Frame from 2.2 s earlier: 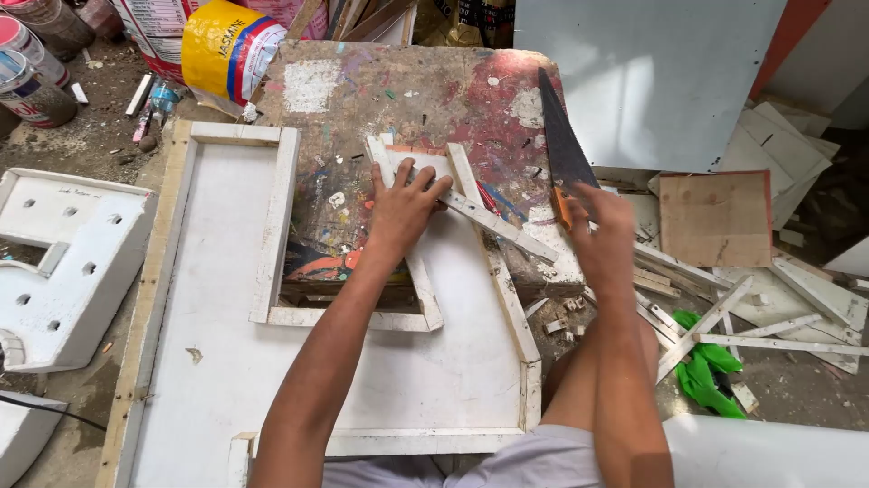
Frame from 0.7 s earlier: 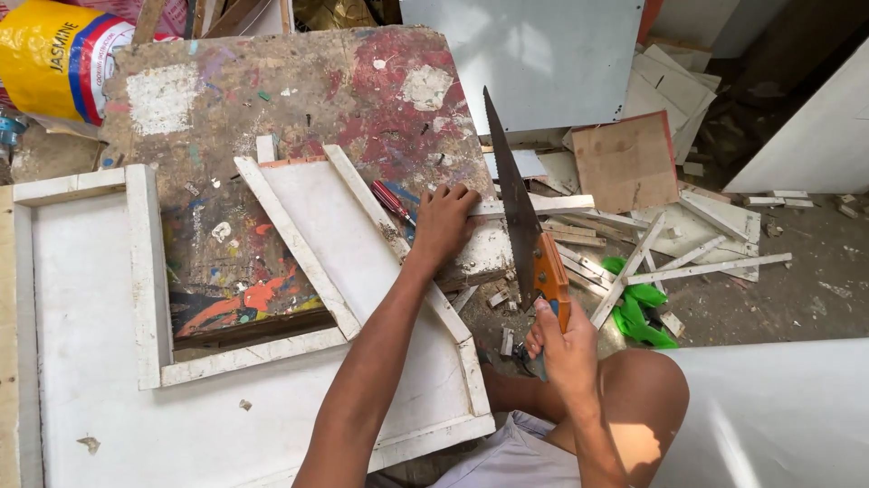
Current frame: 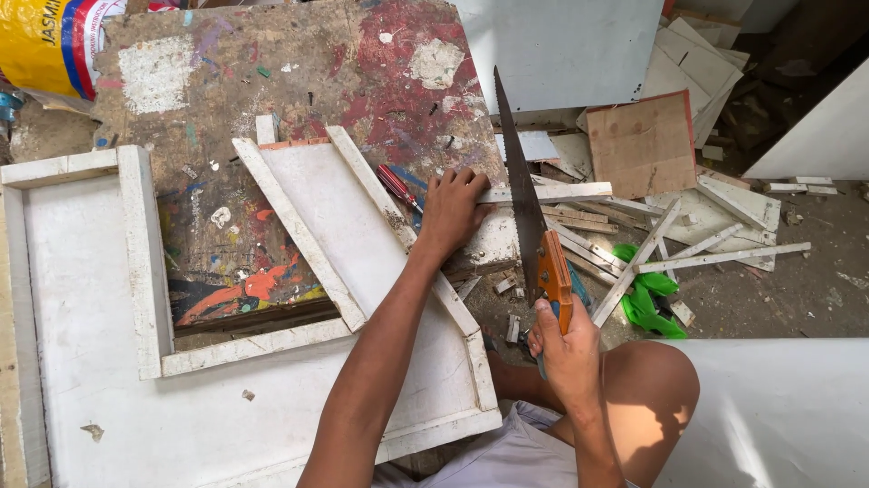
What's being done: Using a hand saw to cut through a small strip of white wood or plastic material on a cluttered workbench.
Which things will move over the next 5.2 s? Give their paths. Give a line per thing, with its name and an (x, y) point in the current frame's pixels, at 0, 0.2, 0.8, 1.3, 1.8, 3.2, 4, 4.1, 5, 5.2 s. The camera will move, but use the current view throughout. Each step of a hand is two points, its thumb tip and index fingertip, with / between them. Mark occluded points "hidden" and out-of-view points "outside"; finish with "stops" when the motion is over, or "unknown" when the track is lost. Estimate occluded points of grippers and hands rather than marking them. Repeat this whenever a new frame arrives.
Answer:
hand saw with orange handle: (532, 230) (530, 229) (531, 231) (529, 230) (533, 257) (560, 286) (540, 289) (541, 287) (536, 288) (533, 290)
small white wooden strip: (535, 194) (534, 193) (531, 194) (533, 193) (532, 193) (525, 191) (507, 204) stops
large white letter-shaped panel with wooden rim: (247, 394) (247, 394) (247, 394) (247, 394) (247, 394) (247, 394) (247, 394) (242, 389) (165, 316) (156, 321)
left hand: (494, 206)/(483, 189) (491, 207)/(484, 189) (440, 157)/(465, 157) (482, 191)/(478, 188) (501, 204)/(486, 189) (474, 206)/(478, 194) outside/(330, 487) unknown
right hand: (542, 303)/(540, 315) (539, 303)/(537, 314) (538, 305)/(538, 314) (537, 305)/(536, 314) (544, 337)/(543, 351) (573, 367)/(571, 380) (562, 378)/(556, 377) (565, 375)/(560, 373) (567, 375)/(560, 365) (562, 382)/(556, 381)

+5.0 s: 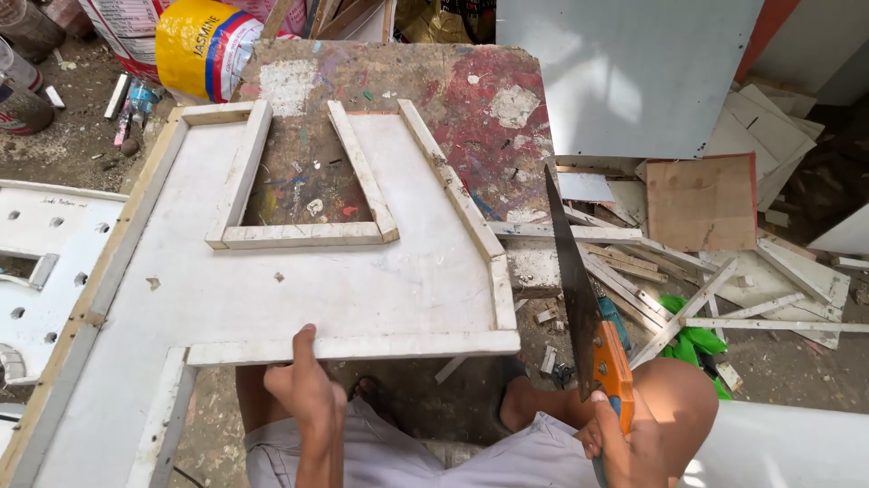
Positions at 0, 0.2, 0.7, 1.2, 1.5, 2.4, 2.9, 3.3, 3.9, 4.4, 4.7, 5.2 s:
hand saw with orange handle: (581, 309) (577, 311) (579, 313) (580, 328) (579, 326) (604, 323) (673, 344) (713, 378) (692, 359) (629, 326) (602, 301) (614, 298)
small white wooden strip: (561, 232) (561, 232) (561, 232) (561, 232) (570, 239) (585, 247) (598, 159) (583, 217) (573, 213) (567, 260) (575, 251) (577, 250)
large white letter-shaped panel with wooden rim: (278, 277) (274, 280) (279, 168) (290, 181) stops
left hand: (309, 328)/(293, 381) (297, 337)/(278, 392) (283, 213)/(270, 230) (406, 251)/(408, 261) (528, 222)/(525, 232) (540, 220)/(539, 238) (568, 158)/(543, 196) (567, 234)/(553, 220) (562, 204)/(533, 212) (547, 223)/(529, 244) stops
right hand: (601, 390)/(594, 382) (595, 397)/(589, 398) (592, 397)/(590, 415) (590, 416)/(585, 417) (588, 416)/(585, 428) (617, 416)/(606, 428) (685, 459)/outside (707, 485)/outside (699, 475)/(703, 454) (637, 428)/(629, 435) (610, 394)/(605, 408) (619, 390)/(616, 409)

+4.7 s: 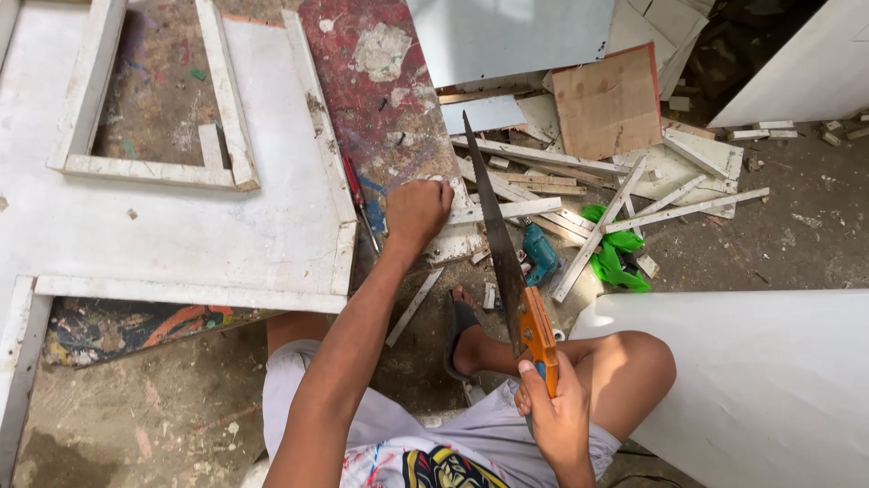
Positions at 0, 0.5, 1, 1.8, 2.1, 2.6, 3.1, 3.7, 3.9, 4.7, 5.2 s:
hand saw with orange handle: (509, 271) (518, 268) (503, 263) (524, 302) (539, 327) (539, 329) (527, 312) (513, 292) (511, 296) (512, 301) (520, 324)
small white wooden strip: (482, 211) (483, 210) (498, 202) (497, 190) (499, 201) (494, 201) (494, 211) (497, 219) (498, 218) (497, 207) (498, 211)
left hand: (444, 186)/(436, 216) (448, 181)/(441, 211) (455, 179)/(454, 205) (455, 177)/(453, 202) (458, 178)/(455, 202) (470, 186)/(459, 197) (462, 202)/(457, 216) (450, 202)/(453, 217) (446, 191)/(451, 204) (451, 191)/(449, 195) (448, 187)/(448, 195)
right hand: (527, 364)/(525, 377) (534, 362)/(533, 379) (521, 351)/(519, 364) (550, 403)/(549, 415) (563, 424)/(566, 430) (570, 433)/(569, 454) (551, 406)/(548, 424) (535, 388)/(530, 395) (528, 392)/(531, 406) (534, 393)/(528, 407) (539, 424)/(547, 447)

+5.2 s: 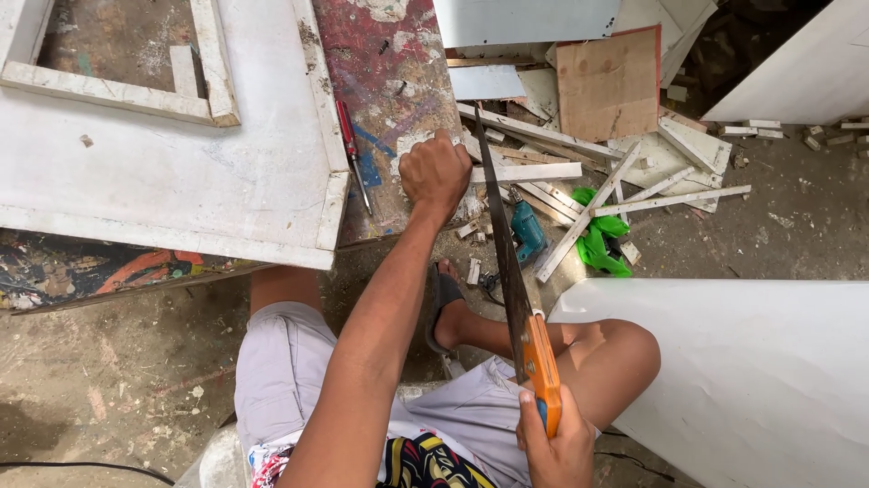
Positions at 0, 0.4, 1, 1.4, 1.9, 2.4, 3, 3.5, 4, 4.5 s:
hand saw with orange handle: (516, 291) (512, 276) (493, 200) (518, 305) (492, 184) (517, 297) (490, 164) (527, 326) (487, 145) (520, 307)
right hand: (529, 394)/(535, 417) (523, 367)/(530, 389) (499, 293)/(502, 305) (533, 403)/(532, 419) (505, 275)/(504, 287) (530, 397)/(531, 408) (501, 248)/(500, 258) (538, 414)/(545, 415) (497, 231)/(493, 245) (530, 398)/(536, 414)

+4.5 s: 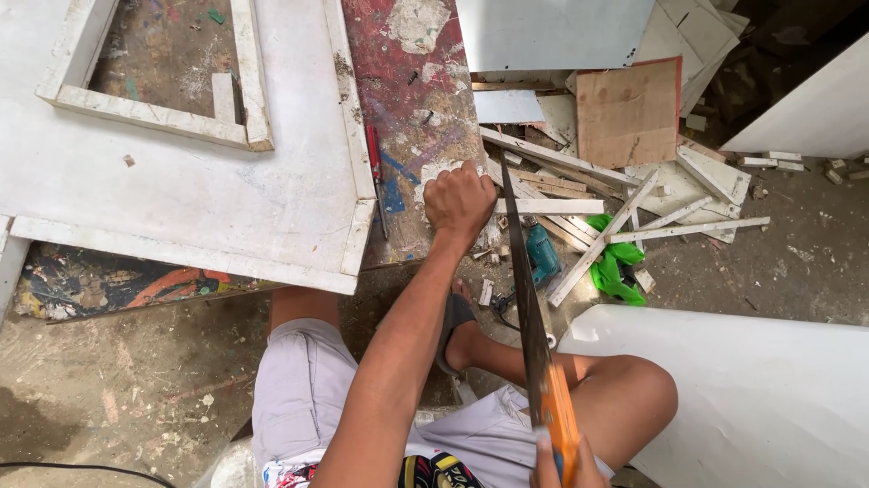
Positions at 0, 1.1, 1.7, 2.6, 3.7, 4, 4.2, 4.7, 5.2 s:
hand saw with orange handle: (536, 339) (540, 286) (509, 161) (549, 328) (515, 190) (511, 180) (514, 181) (562, 368) (503, 186)
left hand: (473, 178)/(470, 182) (475, 177)/(472, 187) (480, 180)/(473, 182) (473, 183)/(472, 189) (471, 182)/(454, 184) (475, 188)/(460, 192) (471, 186)/(458, 190) (474, 186)/(462, 191) (474, 193)/(460, 199)
right hand: (543, 433)/(549, 450) (545, 382)/(546, 384) (516, 239)/(515, 252) (549, 386)/(568, 383) (534, 271)/(530, 262) (528, 264)/(529, 271) (526, 270)/(527, 275) (568, 454)/(579, 449) (511, 286)/(525, 280)

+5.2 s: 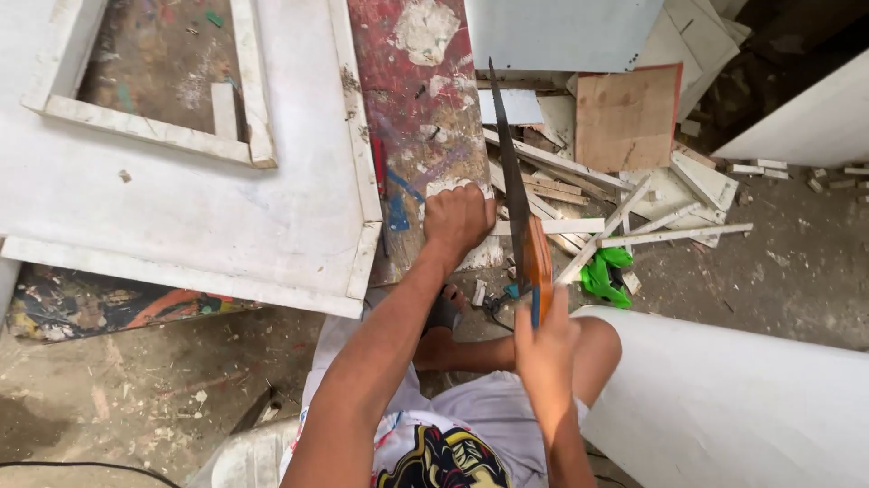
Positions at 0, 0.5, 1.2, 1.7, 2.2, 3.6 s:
hand saw with orange handle: (519, 206) (523, 206) (655, 369) (555, 317) (563, 311) (549, 364)
small white wooden strip: (521, 226) (524, 226) (558, 200) (466, 224) (483, 223) (502, 228)
left hand: (486, 206)/(470, 210) (496, 206)/(474, 220) (539, 217)/(518, 212) (473, 232)/(488, 265) (488, 244)/(493, 204) (482, 213)/(477, 227)
right hand: (525, 306)/(538, 300) (539, 294)/(543, 276) (621, 481)/outside (554, 421)/(551, 422) (555, 417)/(555, 427) outside/(598, 486)

